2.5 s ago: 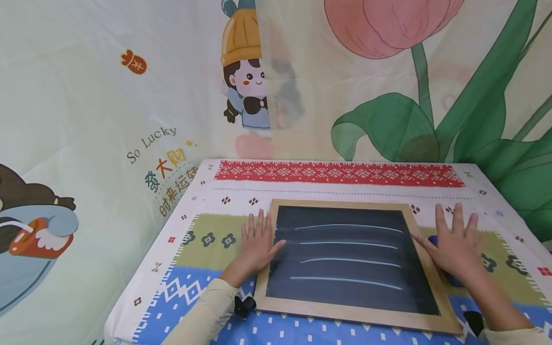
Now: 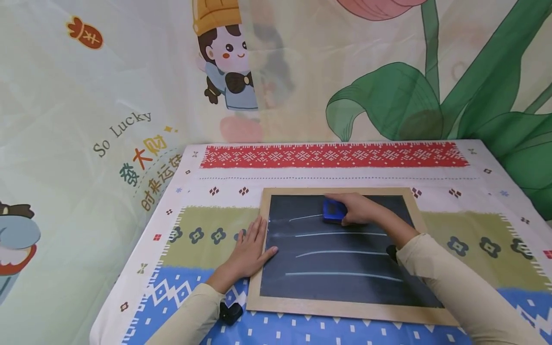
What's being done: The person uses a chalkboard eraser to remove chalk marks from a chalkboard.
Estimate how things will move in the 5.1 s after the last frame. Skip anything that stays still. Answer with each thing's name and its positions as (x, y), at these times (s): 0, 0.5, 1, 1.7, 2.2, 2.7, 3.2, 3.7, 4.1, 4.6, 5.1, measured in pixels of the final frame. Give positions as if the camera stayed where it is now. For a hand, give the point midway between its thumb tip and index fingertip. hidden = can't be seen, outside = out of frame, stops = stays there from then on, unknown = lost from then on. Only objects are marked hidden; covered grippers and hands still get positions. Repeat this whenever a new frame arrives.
blue chalkboard eraser: (336, 211) (305, 213) (281, 216) (278, 220) (290, 219) (343, 216) (384, 216) (384, 215) (381, 213) (341, 217) (283, 221)
right hand: (331, 209) (301, 213) (278, 219) (272, 222) (285, 221) (335, 218) (376, 217) (376, 216) (375, 213) (335, 218) (278, 223)

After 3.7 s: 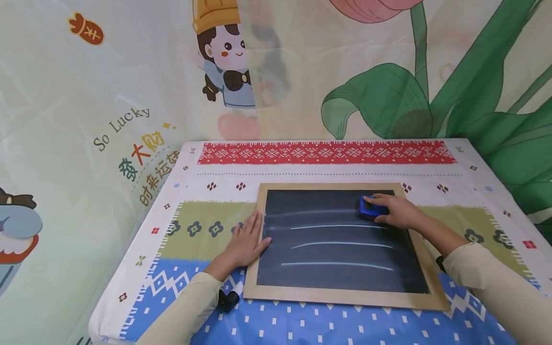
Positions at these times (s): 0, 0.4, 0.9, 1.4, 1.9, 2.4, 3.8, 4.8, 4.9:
blue chalkboard eraser: (375, 208) (372, 206) (335, 210) (279, 214) (276, 213) (275, 207) (377, 218) (368, 216) (358, 216)
right hand: (368, 210) (367, 207) (330, 211) (274, 216) (268, 215) (269, 208) (369, 219) (360, 217) (351, 217)

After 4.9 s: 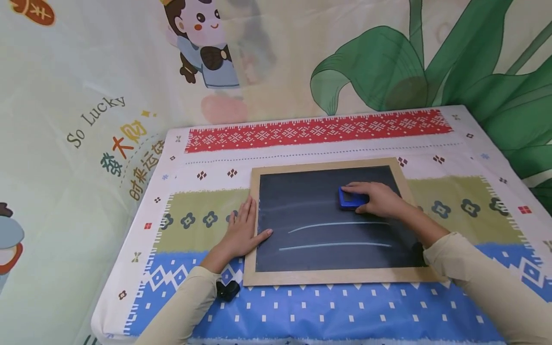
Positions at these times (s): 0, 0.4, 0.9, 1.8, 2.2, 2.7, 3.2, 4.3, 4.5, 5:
blue chalkboard eraser: (354, 198) (304, 206) (272, 210) (276, 224) (286, 226) (342, 216) (378, 214) (311, 218) (291, 221) (272, 225)
right hand: (347, 200) (296, 207) (262, 213) (268, 225) (279, 228) (337, 218) (373, 216) (302, 221) (282, 225) (261, 231)

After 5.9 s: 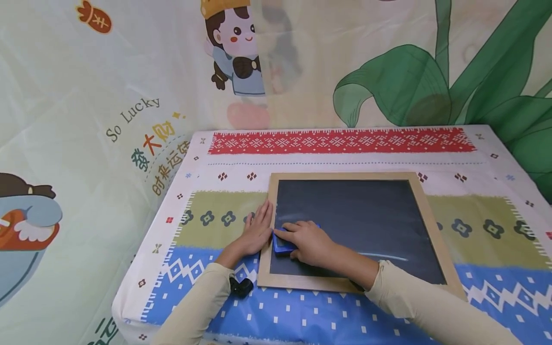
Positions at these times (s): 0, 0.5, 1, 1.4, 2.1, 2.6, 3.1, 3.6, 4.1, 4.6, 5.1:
blue chalkboard eraser: (290, 240) (309, 250) (368, 250) (408, 255) (392, 252) (337, 246) (288, 251) (378, 201) (444, 204) (442, 205) (453, 211)
right hand: (279, 245) (300, 255) (359, 255) (398, 261) (384, 257) (328, 252) (277, 257) (365, 199) (442, 190) (443, 202) (466, 207)

